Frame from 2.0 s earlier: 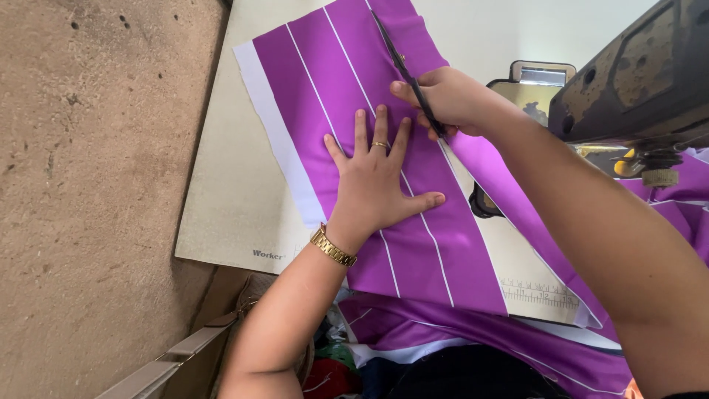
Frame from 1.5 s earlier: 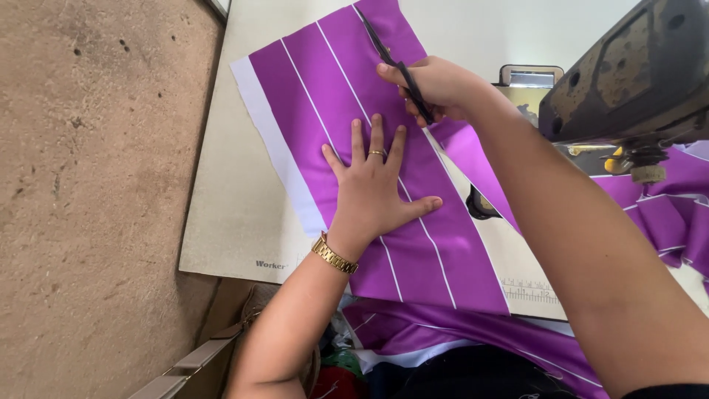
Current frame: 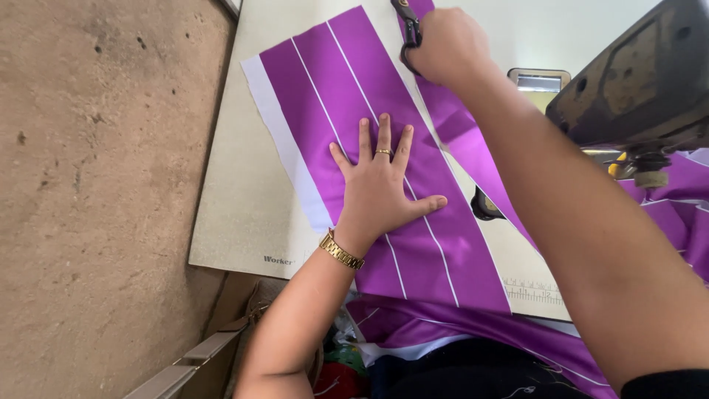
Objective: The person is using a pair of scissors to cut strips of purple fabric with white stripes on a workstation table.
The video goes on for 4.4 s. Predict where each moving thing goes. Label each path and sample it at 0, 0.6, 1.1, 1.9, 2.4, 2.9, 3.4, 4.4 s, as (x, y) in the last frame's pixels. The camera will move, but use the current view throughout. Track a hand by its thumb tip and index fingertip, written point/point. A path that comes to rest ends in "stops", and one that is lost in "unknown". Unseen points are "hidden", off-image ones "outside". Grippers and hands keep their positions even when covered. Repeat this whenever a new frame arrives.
black tailor's scissors: (405, 13) (541, 245) outside (678, 263) outside (599, 317) (596, 319) (580, 322)
purple fabric panel with white stripes: (371, 172) (377, 164) (410, 171) (430, 161) (421, 159) (395, 138) (421, 162) (426, 164)
purple fabric strip: (479, 161) (582, 215) outside (691, 211) stops
left hand: (446, 201)/(409, 126) (437, 187)/(400, 115) (463, 113)/(422, 50) (471, 255)/(443, 186) (502, 231)/(461, 161) (480, 203)/(442, 143) (497, 246)/(470, 179) (502, 260)/(475, 187)
right hand: (412, 53)/(434, 54) (607, 274)/(602, 255) outside outside outside (650, 369)/(613, 352) (673, 369)/(608, 359) (629, 385)/(594, 369)

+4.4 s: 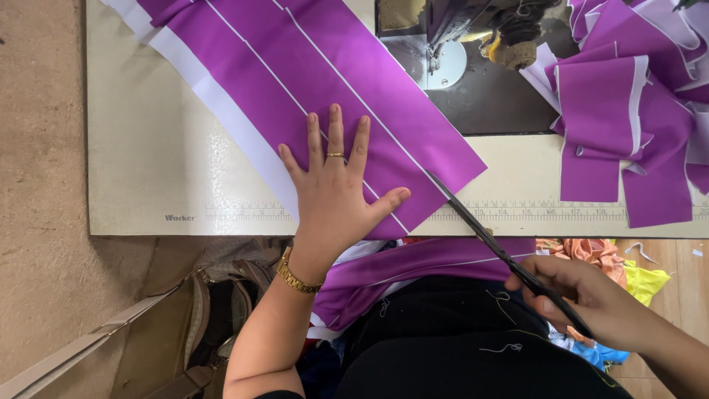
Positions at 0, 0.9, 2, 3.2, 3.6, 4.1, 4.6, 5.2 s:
black tailor's scissors: (494, 244) (490, 237) (479, 230) (477, 228) (471, 220) (460, 210) (457, 220) (463, 226)
purple fabric panel with white stripes: (305, 94) (309, 97) (310, 99) (311, 104) (311, 102) (312, 106) (308, 106) (300, 108)
left hand: (408, 192)/(365, 114) (415, 202)/(371, 125) (431, 221)/(373, 138) (433, 212)/(359, 131) (431, 213)/(360, 132) (432, 214)/(358, 133) (452, 244)/(376, 159) (414, 199)/(339, 113)
right hand: (532, 300)/(508, 288) (522, 287)/(509, 289) (500, 279)/(502, 286) (501, 280)/(516, 289) (492, 267)/(514, 278) (483, 261)/(501, 269) (479, 271)/(498, 281) (487, 278)/(502, 283)

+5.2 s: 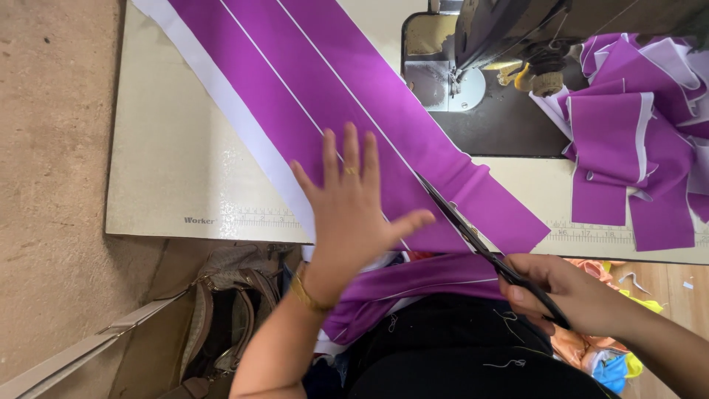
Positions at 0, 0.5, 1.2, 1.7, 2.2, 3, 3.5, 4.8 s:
black tailor's scissors: (479, 244) (466, 241) (453, 227) (450, 225) (433, 204) (414, 182) (399, 166) (369, 132)
left hand: (433, 215)/(366, 130) (424, 224)/(357, 139) (423, 227)/(359, 138) (421, 225)/(358, 138) (422, 225)/(364, 137) (423, 224)/(353, 138) stops
right hand: (503, 295)/(516, 301) (492, 291)/(506, 300) (470, 275)/(491, 283) (464, 273)/(493, 282) (443, 248)/(471, 259) (423, 222)/(438, 235) (404, 198)/(438, 214) (369, 162)/(406, 181)

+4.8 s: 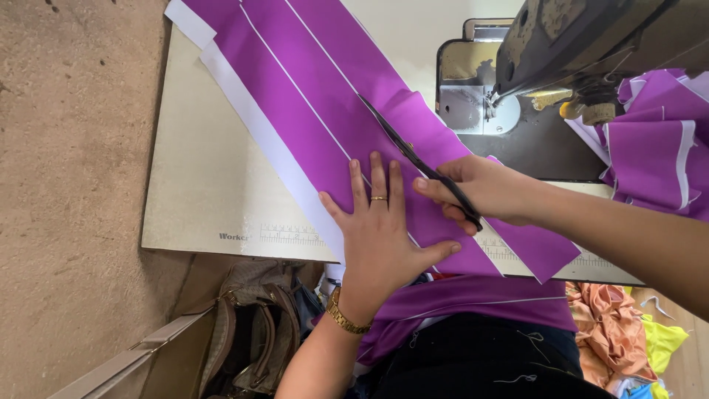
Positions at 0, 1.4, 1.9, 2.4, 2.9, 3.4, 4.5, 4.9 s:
black tailor's scissors: (411, 155) (384, 116) (377, 106) (369, 96) (360, 84) (349, 69) (335, 50) (428, 143)
right hand: (410, 184)/(447, 204) (375, 137)/(419, 155) (370, 126)/(407, 149) (358, 116)/(401, 134) (349, 106)/(388, 120) (336, 94)/(380, 108) (319, 65)/(358, 87) (443, 202)/(471, 178)

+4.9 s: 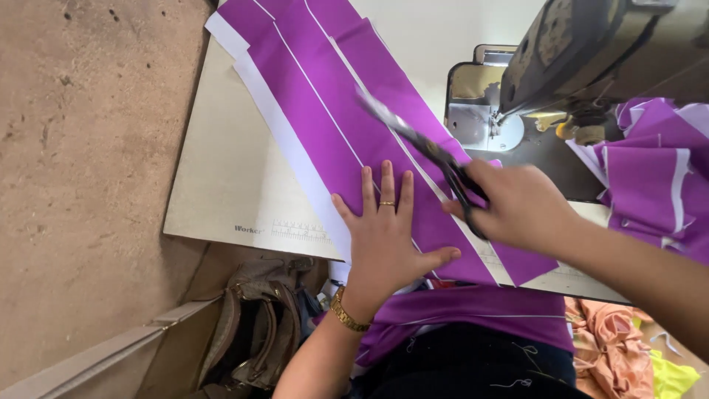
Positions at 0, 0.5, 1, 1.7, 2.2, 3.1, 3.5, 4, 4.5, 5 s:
black tailor's scissors: (434, 152) (572, 195) (477, 223) (405, 184) (404, 187) (383, 162) (383, 166) (383, 162) (377, 151) (369, 139)
purple fabric panel with white stripes: (359, 153) (357, 141) (338, 154) (338, 172) stops
purple fabric strip with pale backing: (438, 135) (509, 164) (491, 155) stops
left hand: (460, 252)/(407, 170) (458, 215)/(423, 149) (407, 183)/(343, 122) (413, 203)/(346, 145) (413, 203)/(344, 146) (408, 201)/(345, 146) (402, 195)/(344, 148) (407, 199)/(345, 147) (411, 203)/(344, 146) (416, 204)/(343, 146)
right hand: (444, 208)/(473, 188) (594, 255)/(619, 222) (513, 261)/(494, 273) (422, 214)/(436, 237) (420, 218)/(439, 237) (389, 187)/(416, 210) (387, 193)/(413, 217) (385, 186)/(415, 208) (372, 176)/(408, 192) (361, 162)/(403, 188)

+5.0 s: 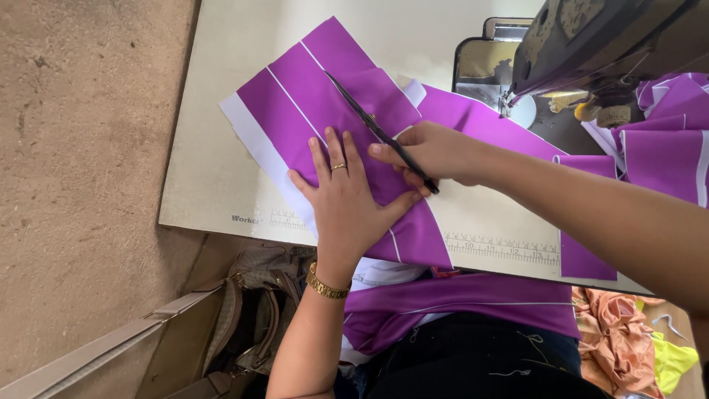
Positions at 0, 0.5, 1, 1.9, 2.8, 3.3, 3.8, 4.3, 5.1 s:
black tailor's scissors: (373, 125) (366, 117) (353, 100) (337, 71) (651, 195) outside (681, 209) (652, 254) (540, 278)
purple fabric panel with white stripes: (338, 162) (338, 162) (338, 162) (338, 162) (359, 140) (342, 107) (364, 98) (364, 111) (388, 136)
purple fabric strip with pale backing: (504, 135) (504, 135) (504, 135) (504, 135) (703, 165) outside outside (680, 163) (680, 163)
left hand: (423, 194)/(346, 133) (419, 193)/(345, 132) (418, 196)/(345, 129) (419, 195)/(346, 130) (430, 140)/(372, 72) (376, 9)/outside (437, 179)/(412, 103) (433, 163)/(395, 88) (461, 220)/(410, 145)
right hand: (365, 150)/(410, 177) (355, 139)/(398, 166) (345, 125)/(390, 152) (325, 95)/(365, 119) outside outside (660, 230)/(673, 220) (691, 303)/(665, 293) (589, 311)/(546, 327)

